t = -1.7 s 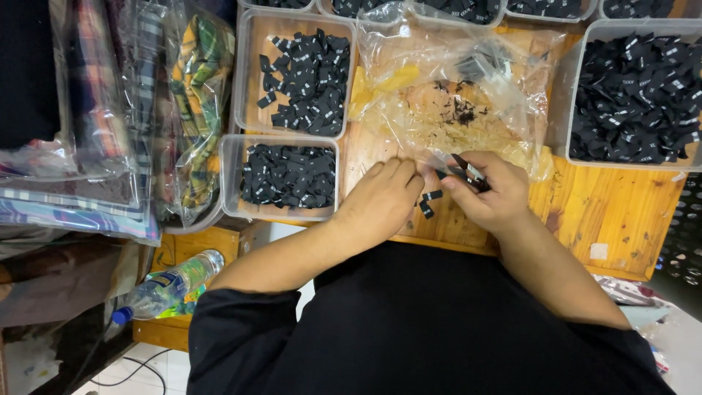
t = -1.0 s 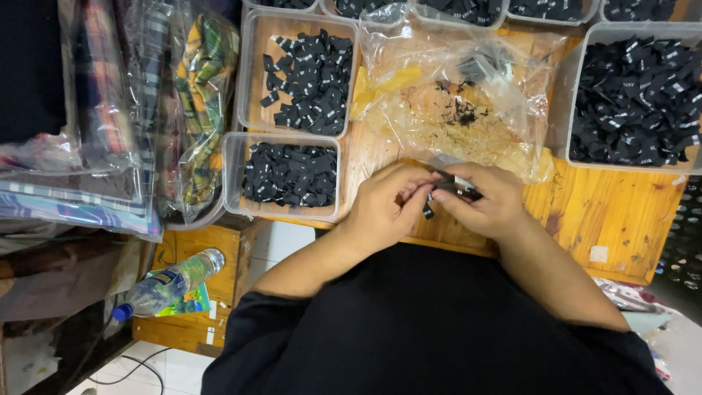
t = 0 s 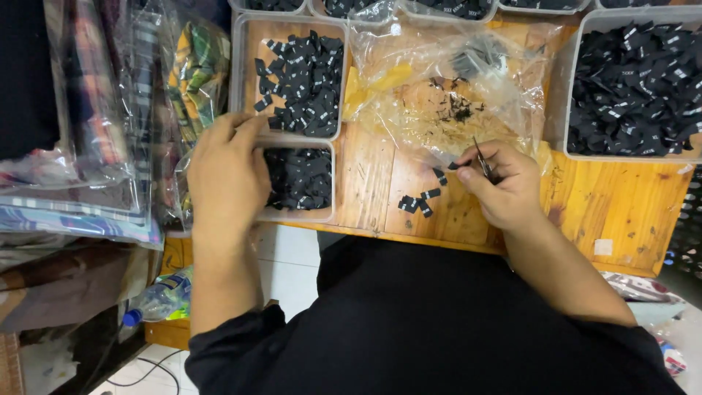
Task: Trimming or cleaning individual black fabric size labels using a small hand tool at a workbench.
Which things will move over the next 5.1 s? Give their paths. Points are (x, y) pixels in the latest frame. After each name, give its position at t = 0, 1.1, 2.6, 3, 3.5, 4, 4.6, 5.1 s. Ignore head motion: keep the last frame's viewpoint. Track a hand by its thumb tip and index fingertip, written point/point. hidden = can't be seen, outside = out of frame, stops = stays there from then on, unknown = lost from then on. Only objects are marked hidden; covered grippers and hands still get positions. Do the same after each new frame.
black thread snips: (485, 166) (479, 164) (495, 155) (482, 150) (454, 148) (458, 152) (460, 156) (460, 158)
black fabric size label: (453, 166) (447, 171) (464, 150) (444, 131) (436, 131) (441, 138) (444, 143) (443, 143)
left hand: (256, 148)/(262, 122) (440, 180)/(449, 152) (462, 146)/(465, 138) (435, 134)/(443, 129) (430, 131)/(440, 128) (435, 138)/(441, 140) (438, 142)/(444, 142) (440, 142)/(445, 142)
right hand: (462, 165)/(462, 154) (455, 173)/(457, 162) (471, 153)/(472, 142) (481, 156)/(466, 143) (457, 155)/(450, 147) stops

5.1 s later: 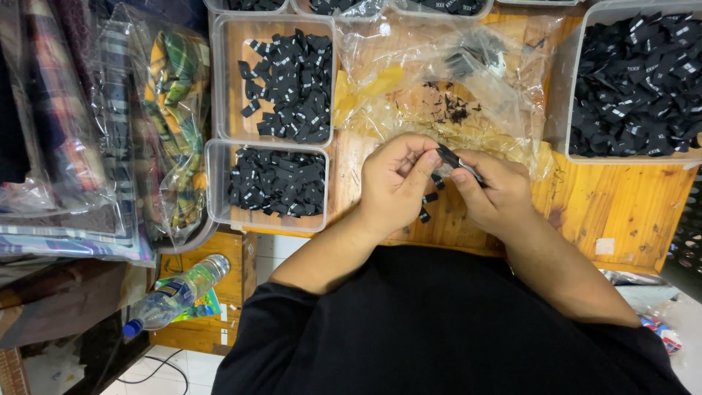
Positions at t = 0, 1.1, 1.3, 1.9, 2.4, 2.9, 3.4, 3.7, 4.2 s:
black thread snips: (456, 163) (456, 165) (456, 165) (456, 164) (457, 161) (466, 147) (468, 144) stops
left hand: (435, 150)/(439, 150) (435, 150)/(439, 151) (436, 149)/(439, 152) (438, 148)/(442, 156) (438, 148)/(441, 153) (431, 145)/(440, 137) stops
right hand: (452, 165)/(446, 157) (451, 167)/(445, 159) (447, 167)/(442, 159) (445, 169)/(439, 159) (450, 161)/(443, 155) (474, 157)/(455, 150) (475, 155)/(457, 147) stops

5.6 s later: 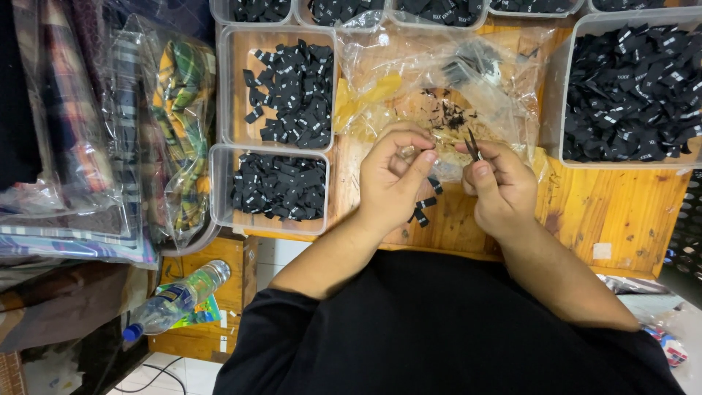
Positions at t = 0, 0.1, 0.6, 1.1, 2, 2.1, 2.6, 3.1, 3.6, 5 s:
black thread snips: (473, 147) (472, 147) (466, 151) (454, 162) (451, 165) (451, 165) (454, 165) (452, 164) (459, 161) (452, 161)
right hand: (481, 159)/(460, 146) (480, 159)/(461, 146) (474, 161)/(454, 150) (449, 166)/(443, 160) (449, 164)/(443, 162) (449, 164)/(443, 162) (452, 162)/(443, 163) (451, 164)/(445, 163) (460, 160)/(449, 163) (449, 159)/(442, 159)

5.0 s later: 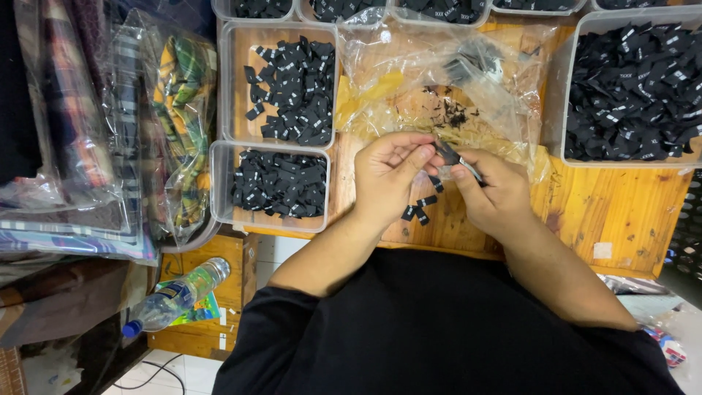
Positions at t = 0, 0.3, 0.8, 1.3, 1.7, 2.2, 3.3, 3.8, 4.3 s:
black thread snips: (454, 159) (453, 159) (453, 160) (454, 159) (454, 159) (457, 158) (457, 145) (469, 165) (472, 168)
left hand: (428, 148)/(430, 137) (428, 149)/(430, 138) (430, 150)/(432, 139) (431, 152)/(433, 139) (433, 150)/(434, 138) (428, 146)/(432, 138) (429, 155)/(428, 133) (311, 156)/(318, 152) (310, 150)/(309, 131)
right hand: (451, 157)/(443, 156) (448, 157)/(441, 156) (452, 158)/(445, 159) (451, 155)/(442, 159) (451, 155)/(443, 160) (458, 154)/(446, 159) (468, 154)/(450, 151) (462, 170)/(456, 150) (468, 167)/(456, 153)

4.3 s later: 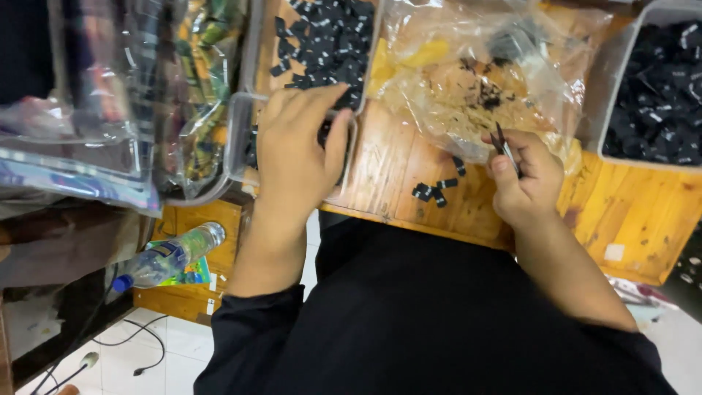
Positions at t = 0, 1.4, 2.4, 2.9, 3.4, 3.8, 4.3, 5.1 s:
black thread snips: (506, 151) (507, 156) (513, 145) (510, 143) (483, 143) (482, 146) stops
black fabric size label: hidden (440, 160) (486, 143) (483, 129) (463, 126) (466, 127) (469, 130) (470, 131)
left hand: (345, 110)/(347, 89) (434, 167)/(442, 149) (465, 134)/(487, 116) (478, 133)/(482, 124) (461, 126)/(468, 125) (465, 129)/(470, 131) (473, 133)/(474, 133) (476, 133)/(475, 135)
right hand: (502, 149)/(490, 134) (494, 157)/(491, 140) (501, 140)/(497, 136) (500, 143)/(487, 141) (485, 146)/(474, 148) stops

